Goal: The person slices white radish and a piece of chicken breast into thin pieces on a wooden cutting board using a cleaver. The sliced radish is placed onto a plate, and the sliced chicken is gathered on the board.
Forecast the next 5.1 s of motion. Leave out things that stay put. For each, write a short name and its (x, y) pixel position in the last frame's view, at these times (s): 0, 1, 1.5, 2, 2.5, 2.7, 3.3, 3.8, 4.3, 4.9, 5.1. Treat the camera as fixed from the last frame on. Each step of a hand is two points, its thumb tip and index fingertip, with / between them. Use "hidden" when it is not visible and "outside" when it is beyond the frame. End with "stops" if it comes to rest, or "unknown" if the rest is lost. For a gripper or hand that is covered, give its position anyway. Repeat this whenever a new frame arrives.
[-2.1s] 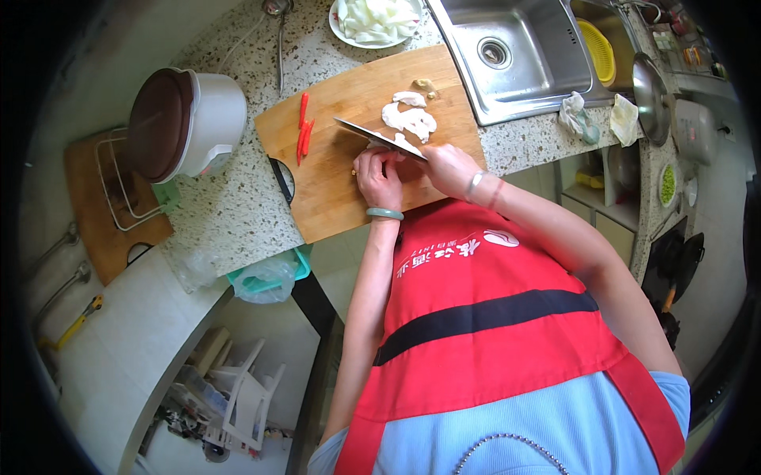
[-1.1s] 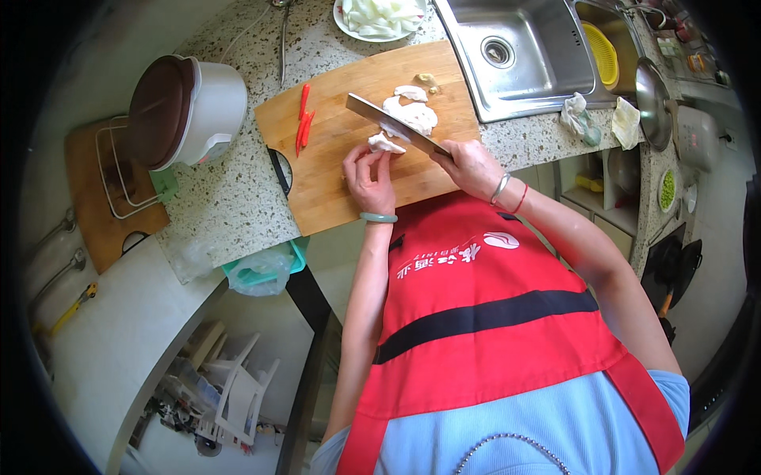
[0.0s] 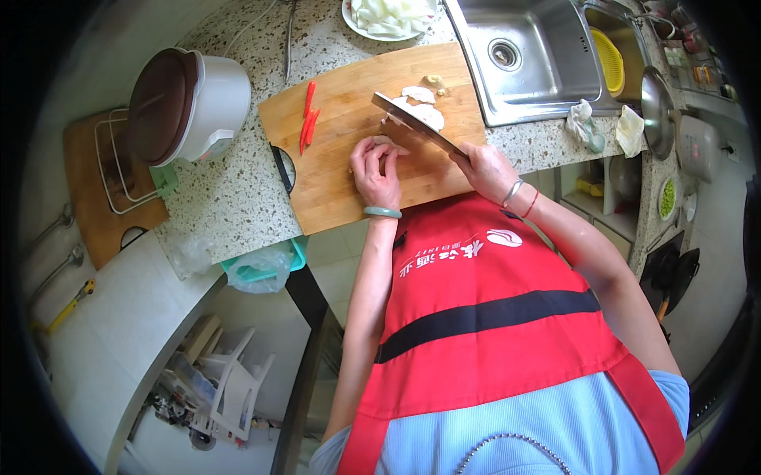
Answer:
steel cleaver: (417, 126) (350, 134) (396, 136) (410, 139) (393, 121) (399, 126) (356, 123) (410, 146) (405, 149) (429, 155) (422, 129)
right hand: (450, 158)/(462, 161) (401, 149)/(404, 149) (437, 158)/(450, 160) (449, 162)/(463, 165) (431, 142)/(444, 146) (441, 152)/(454, 156) (402, 151)/(410, 146) (453, 170)/(467, 173) (443, 175)/(455, 178) (463, 177)/(474, 178) (461, 159)/(474, 164)

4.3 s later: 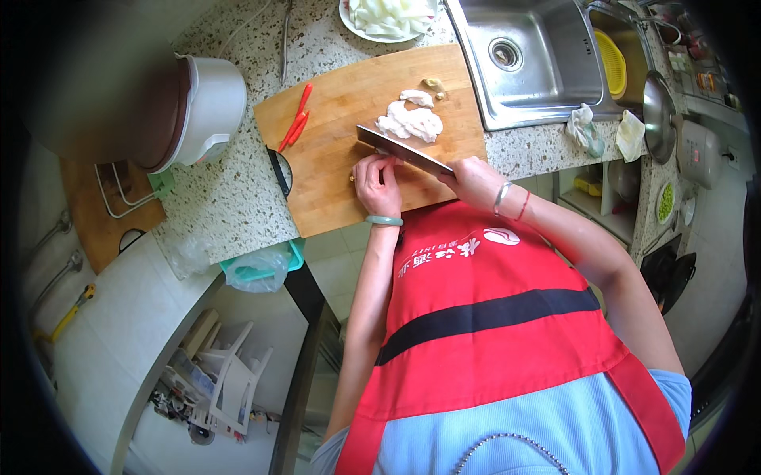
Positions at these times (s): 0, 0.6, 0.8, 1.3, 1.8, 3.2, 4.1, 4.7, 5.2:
steel cleaver: (403, 151) (427, 158) (420, 132) (445, 112) (453, 117) (417, 34) (460, 116) (438, 129) (427, 44)
raw chicken breast: (390, 157) (391, 155) (392, 157) (409, 123) (405, 126) (407, 125) (407, 125) (403, 118) (389, 39)
left hand: (391, 160)/(389, 162) (389, 157)/(386, 161) (391, 158)/(386, 160) (399, 141)/(384, 119) (421, 152)/(368, 115) (364, 54)/(350, 49) (423, 168)/(372, 121) (418, 135)/(381, 108) (405, 50)/(382, 38)
right hand: (440, 178)/(453, 181) (461, 181)/(472, 181) (459, 163)/(472, 168) (482, 145)/(494, 151) (480, 153)/(485, 163) (459, 54)/(466, 66) (493, 148)/(495, 160) (468, 160)/(472, 169) (468, 70)/(484, 84)

